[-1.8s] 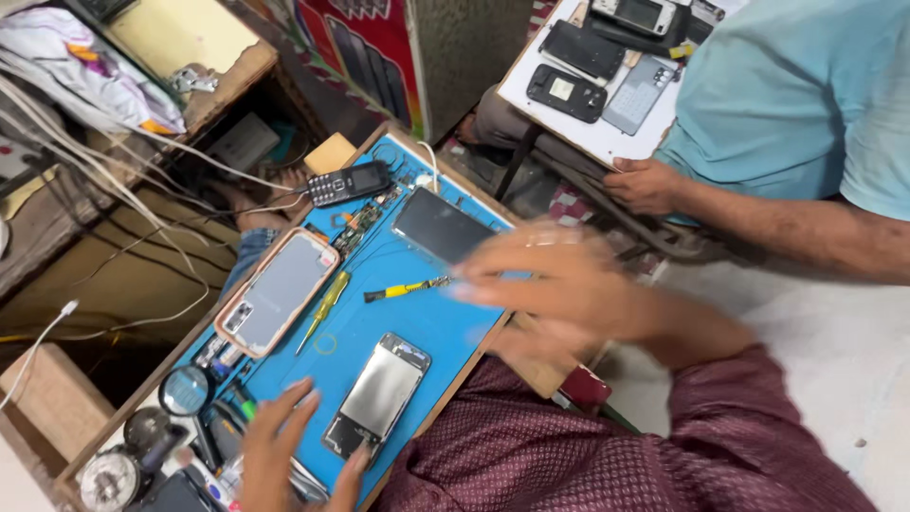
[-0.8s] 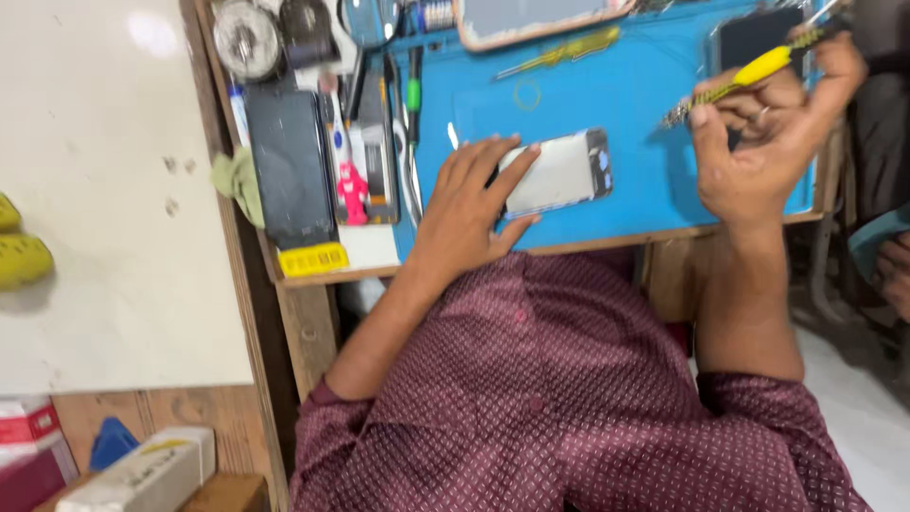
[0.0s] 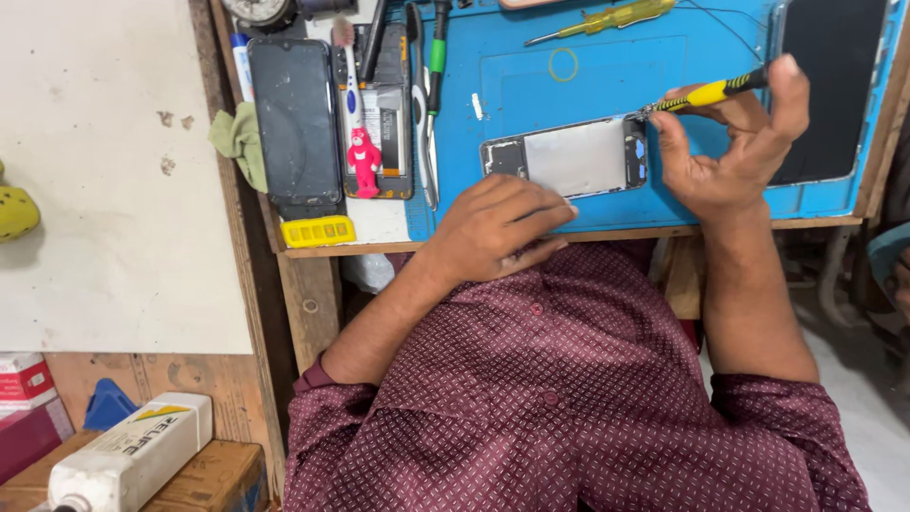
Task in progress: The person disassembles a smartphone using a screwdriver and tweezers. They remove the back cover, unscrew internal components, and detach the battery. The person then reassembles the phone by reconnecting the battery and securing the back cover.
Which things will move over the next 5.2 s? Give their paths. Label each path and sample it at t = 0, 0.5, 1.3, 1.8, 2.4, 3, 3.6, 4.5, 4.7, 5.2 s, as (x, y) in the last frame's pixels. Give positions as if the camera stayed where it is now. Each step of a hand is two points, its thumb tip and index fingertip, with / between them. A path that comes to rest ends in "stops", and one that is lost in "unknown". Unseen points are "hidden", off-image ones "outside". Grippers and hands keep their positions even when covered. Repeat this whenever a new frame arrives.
yellow and black screwdriver: (707, 94) hidden hidden (578, 142) (614, 134) (613, 137) (678, 140) (676, 107) (676, 100) (673, 100)
opened smartphone with silver backing: (564, 161) (561, 162) (568, 168) (529, 186) (531, 184) (532, 185) (573, 179) (579, 154) (584, 149) (587, 159)
left hand: (562, 242)/(568, 208) (582, 158)/(586, 100) (595, 145)/(601, 105) (557, 176)/(552, 144) (577, 174)/(572, 140) (577, 173)/(574, 133) (609, 169)/(613, 125) (620, 123)/(620, 93) (620, 123)/(621, 93) (629, 124)/(628, 98)
right hand: (654, 113)/(774, 68) (595, 125)/(628, 94) (611, 127)/(651, 91) (586, 141)/(616, 123) (602, 146)/(660, 117) (604, 142)/(658, 120) (651, 159)/(727, 137) (640, 112)/(683, 76) (655, 109)/(697, 76) (649, 117)/(709, 77)

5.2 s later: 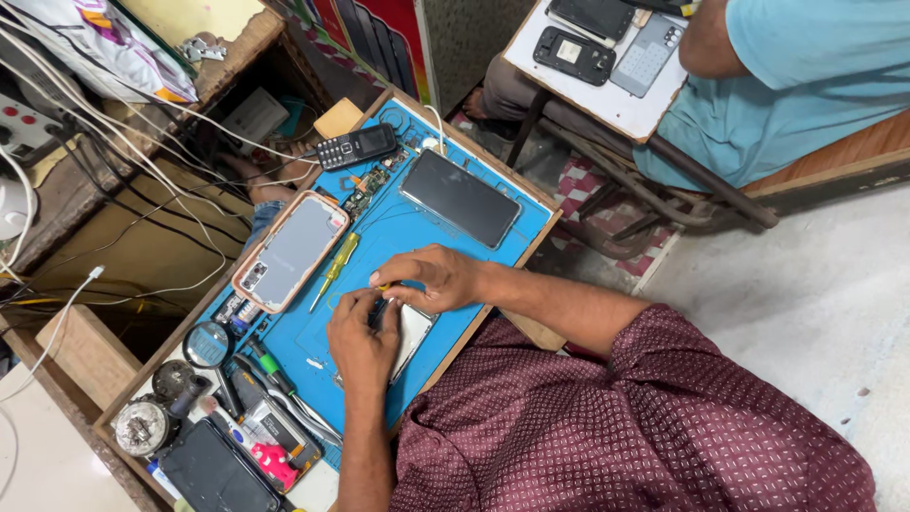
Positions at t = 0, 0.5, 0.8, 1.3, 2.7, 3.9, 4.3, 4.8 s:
yellow and black screwdriver: (384, 289) (389, 272) (417, 253) (398, 268) (390, 280) hidden (353, 311) (380, 290)
opened smartphone with silver backing: (394, 341) (394, 326) (394, 337) (381, 341) (396, 337) (379, 344) (363, 371) (368, 365)
left hand: (396, 304)/(381, 294) (386, 294)/(378, 287) (327, 348)/(318, 340) (379, 352)/(367, 339) (395, 344)/(383, 333) (383, 314)/(364, 300) (378, 317)/(364, 303) (389, 311)/(377, 295)
right hand: (389, 301)/(378, 273) (393, 285)/(391, 259) (415, 262)/(417, 247) (397, 273)/(406, 248) (397, 291)/(399, 263) (369, 312)/(361, 293) (376, 351)/(346, 292) (375, 331)/(364, 270)

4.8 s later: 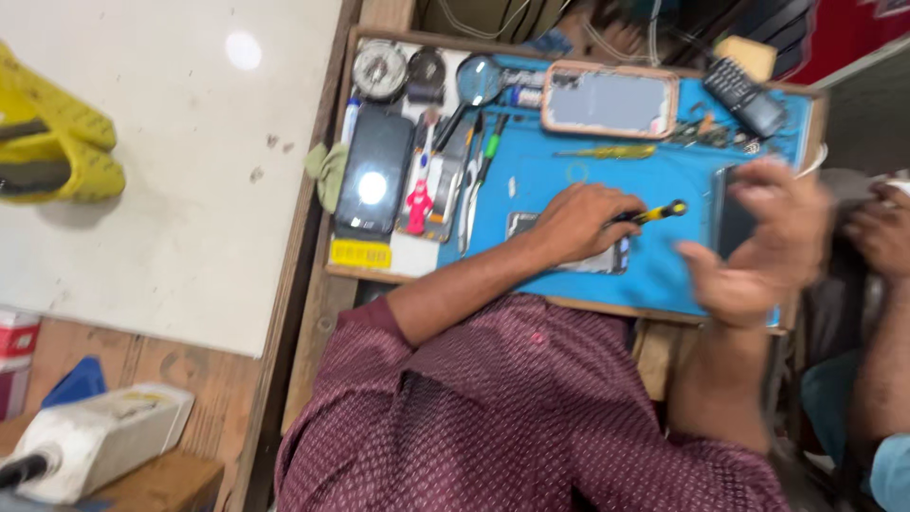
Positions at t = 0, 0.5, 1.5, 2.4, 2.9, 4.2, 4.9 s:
yellow and black screwdriver: (653, 215) (643, 212) (668, 200) (683, 206) (683, 206) (694, 204) (704, 205)
opened smartphone with silver backing: (569, 247) (563, 255) (575, 239) (589, 245) (591, 246) (615, 241) (620, 245)
left hand: (638, 234)/(643, 214) (622, 239)/(632, 207) (629, 229)/(639, 202) (648, 236)/(659, 198) (649, 236)/(658, 200) (649, 228)/(654, 208) (651, 230)/(654, 211)
right hand: (695, 239)/(759, 192) (625, 217)/(663, 199) (646, 204)/(691, 193) (671, 214)/(715, 197) (669, 214)/(708, 199) (675, 211)/(716, 191) (681, 218)/(725, 191)

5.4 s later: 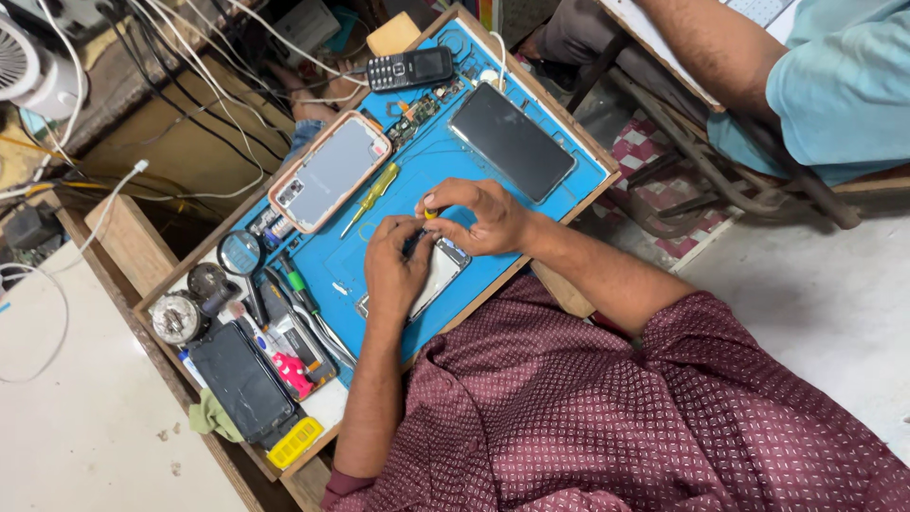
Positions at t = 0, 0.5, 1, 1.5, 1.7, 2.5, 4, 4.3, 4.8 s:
yellow and black screwdriver: (429, 215) (453, 206) (455, 209) (444, 207) (436, 211) (435, 220) (445, 207) (426, 220) (421, 218)
opened smartphone with silver backing: (422, 280) (407, 282) (407, 282) (413, 268) (408, 270) (399, 276) (410, 268) (413, 268) (404, 277)
left hand: (436, 235)/(425, 223) (358, 266)/(352, 261) (365, 269)/(357, 261) (430, 262)/(415, 239) (431, 265)/(418, 240) (457, 284)/(407, 228) (462, 281)/(411, 228) (462, 277)/(412, 225) (454, 286)/(408, 232)
right hand: (429, 228)/(431, 200) (451, 209)/(466, 184) (452, 214)/(467, 183) (448, 217)/(460, 185) (441, 215)/(449, 190) (427, 228)/(447, 210) (444, 222)/(461, 187) (433, 228)/(443, 200) (419, 227)/(429, 202)

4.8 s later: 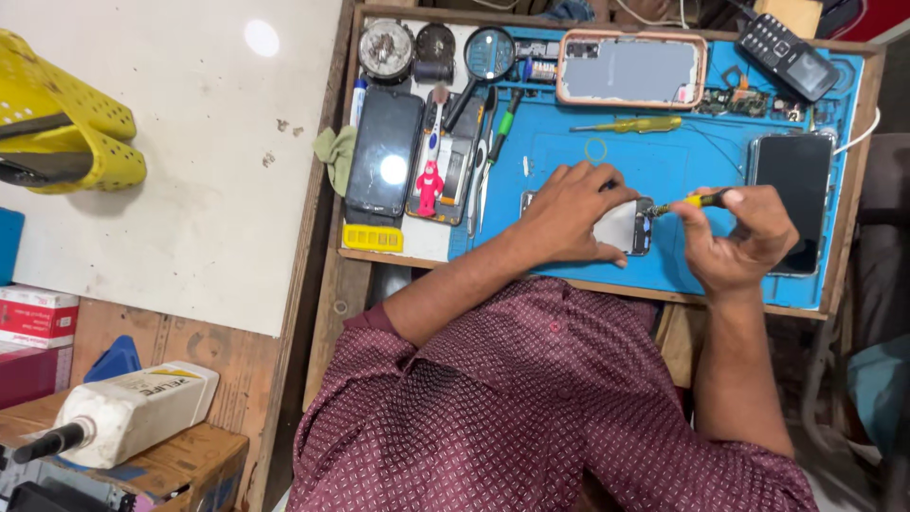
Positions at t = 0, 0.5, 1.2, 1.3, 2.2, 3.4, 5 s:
yellow and black screwdriver: (692, 203) (689, 205) (679, 211) (689, 214) (690, 217) (724, 218) hidden
left hand: (622, 272)/(640, 198) (627, 273)/(643, 199) (633, 233)/(631, 204) (635, 236)/(633, 206) (638, 235)/(638, 213) (606, 199)/(606, 189) unknown
right hand: (670, 206)/(730, 202) (684, 207)/(732, 199) (673, 218)/(724, 206) (668, 221)/(731, 207) (672, 226)/(732, 209) (717, 220)/(777, 216) unknown

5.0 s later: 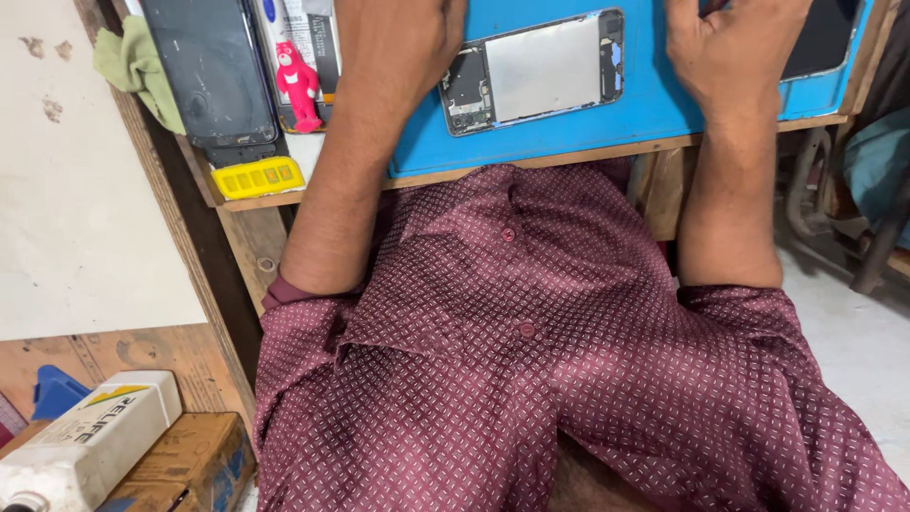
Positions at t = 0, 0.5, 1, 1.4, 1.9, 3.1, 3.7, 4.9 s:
opened smartphone with silver backing: (532, 73) (541, 69) (518, 75) (518, 75) (540, 45) (571, 25) outside hidden
detached phone panel with flex cable: hidden hidden hidden hidden (502, 81) outside hidden hidden

